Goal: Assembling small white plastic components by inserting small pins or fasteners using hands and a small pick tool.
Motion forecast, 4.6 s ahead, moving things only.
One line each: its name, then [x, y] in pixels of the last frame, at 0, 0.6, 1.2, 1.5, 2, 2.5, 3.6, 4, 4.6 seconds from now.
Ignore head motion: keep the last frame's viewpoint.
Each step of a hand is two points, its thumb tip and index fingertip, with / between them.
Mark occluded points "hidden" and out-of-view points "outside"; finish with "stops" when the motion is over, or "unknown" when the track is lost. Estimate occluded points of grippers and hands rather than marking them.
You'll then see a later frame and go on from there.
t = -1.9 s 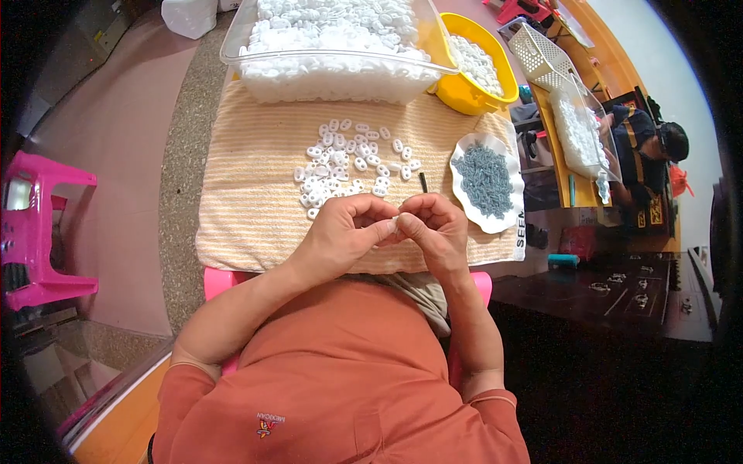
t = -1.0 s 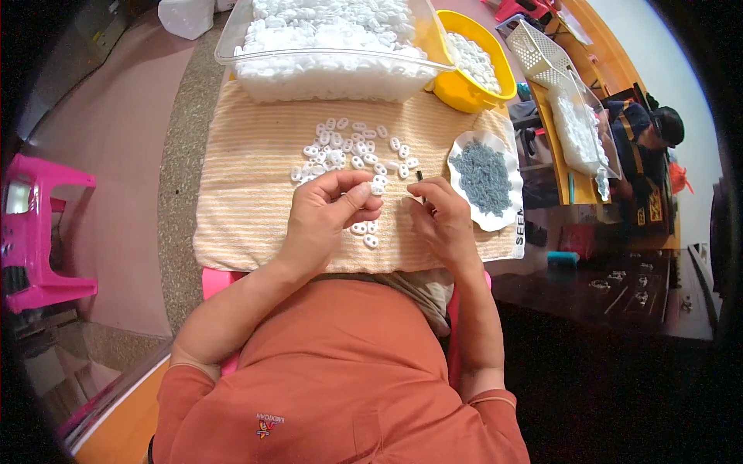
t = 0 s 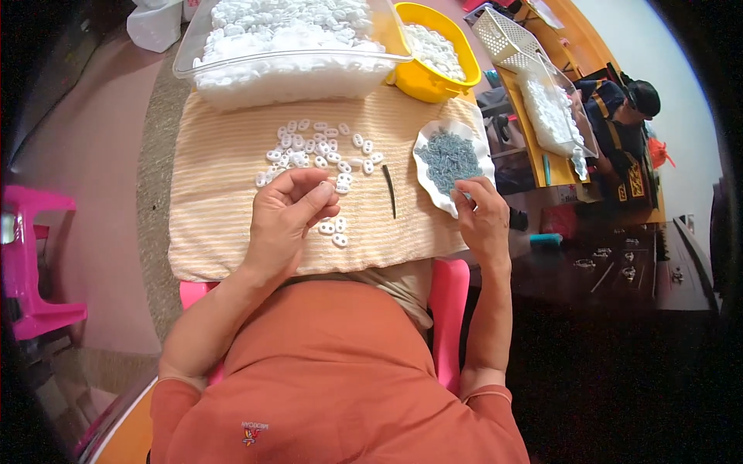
small white plastic insert: [331, 182] [347, 198] [353, 206] [354, 208] [357, 210] [367, 217] [361, 217] stops
tiny gray metal spring: hidden hidden hidden hidden [453, 184] hidden [366, 210] [366, 212] [364, 216]
left hand: [325, 188]/[327, 176] [340, 202]/[341, 194] [346, 210]/[348, 202] [349, 211]/[351, 204] [352, 214]/[354, 208] [359, 221]/[361, 214] stops
right hand: [458, 193]/[462, 183] [454, 192]/[455, 187] [452, 187]/[454, 187] [452, 186]/[455, 187] [455, 186]/[458, 184] [421, 198]/[417, 200] [373, 217]/[369, 212] [372, 216]/[371, 215] [372, 219]/[370, 221]

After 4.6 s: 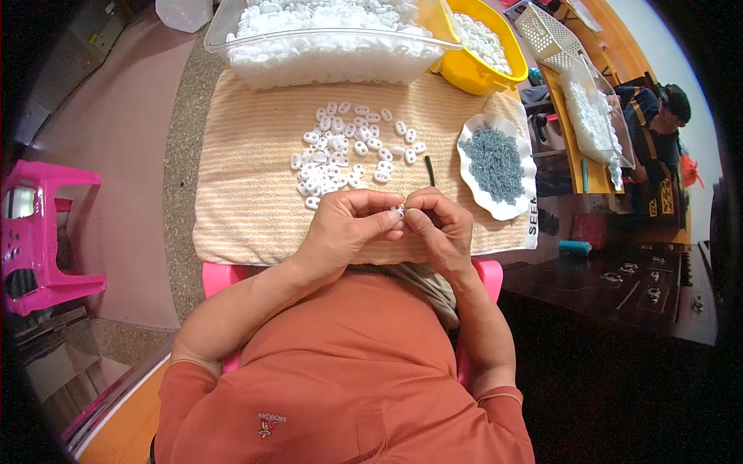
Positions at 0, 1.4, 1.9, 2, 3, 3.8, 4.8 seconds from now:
small white plastic insert: [399, 212] [397, 213] [395, 210] [397, 212] [379, 184] [370, 172] [370, 171]
left hand: [395, 214]/[402, 204] [396, 216]/[401, 208] [392, 212]/[398, 203] [394, 214]/[400, 206] [374, 186]/[378, 177] [364, 174]/[367, 166] [363, 174]/[366, 167]
right hand: [411, 212]/[409, 213] [408, 213]/[400, 210] [411, 212]/[401, 203] [411, 210]/[400, 204] [405, 196]/[400, 188] [390, 190]/[388, 181] [405, 176]/[405, 168]

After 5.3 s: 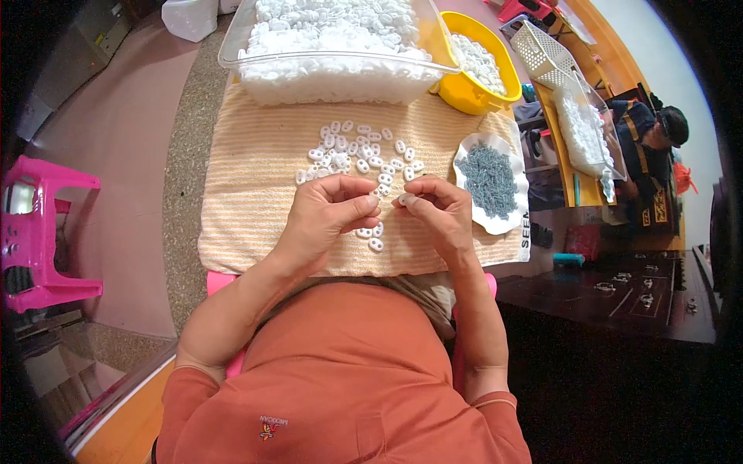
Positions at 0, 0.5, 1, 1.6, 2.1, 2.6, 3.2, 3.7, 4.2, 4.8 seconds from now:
small white plastic insert: [377, 196] [384, 203] [384, 207] [385, 207] [385, 210] [385, 212] stops
white oval two-hole plastic shell: [404, 198] [402, 203] [389, 211] [393, 207] [399, 206] [401, 206] [400, 209] [395, 213] stops
left hand: [371, 197]/[373, 190] [377, 205]/[380, 198] [381, 209]/[385, 202] [380, 208]/[384, 201] [380, 210]/[383, 204] [381, 213]/[383, 206] [382, 215]/[384, 208] stops
right hand: [407, 199]/[406, 190] [407, 206]/[402, 193] [394, 218]/[385, 200] [400, 214]/[392, 197] [403, 214]/[396, 195] [407, 214]/[399, 195] [405, 216]/[399, 198] [402, 219]/[394, 199] stops

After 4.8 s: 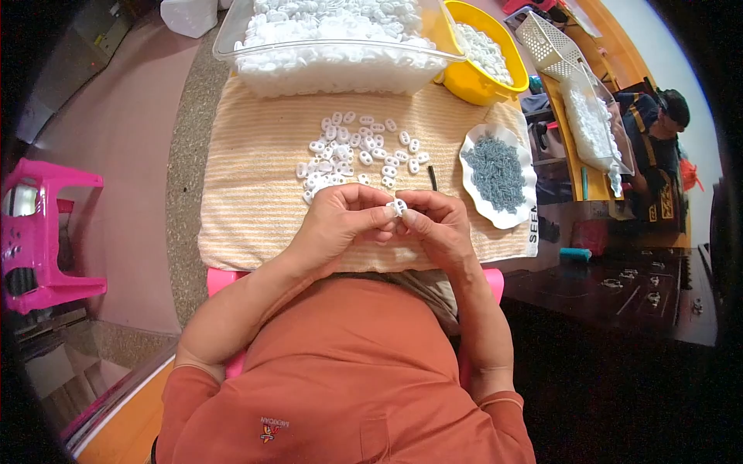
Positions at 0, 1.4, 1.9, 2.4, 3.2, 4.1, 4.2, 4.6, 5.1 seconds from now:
small white plastic insert: [392, 209] [399, 212] [398, 210] [414, 209] hidden hidden hidden hidden hidden
white oval two-hole plastic shell: [399, 208] [403, 214] [401, 212] [419, 211] [492, 146] [483, 152] [488, 151] [548, 120] [565, 62]
right hand: [407, 215]/[397, 194] [404, 223]/[397, 210] [404, 223]/[394, 203] [420, 210]/[419, 201] [494, 158]/[498, 146] [485, 162]/[489, 152] [489, 160]/[492, 152] [539, 123]/[553, 115] [561, 69]/[567, 64]

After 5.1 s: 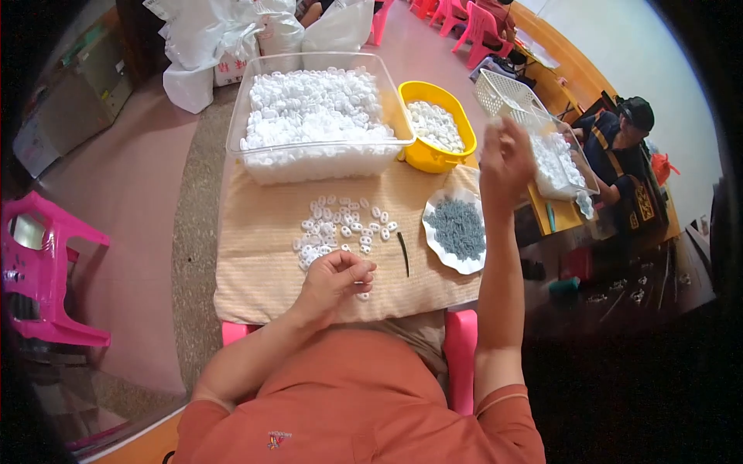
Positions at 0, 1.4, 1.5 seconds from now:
left hand: [366, 264]/[366, 265] [349, 247]/[349, 249] [349, 247]/[349, 249]
right hand: [492, 129]/[498, 122] [379, 254]/[375, 250] [380, 254]/[376, 250]

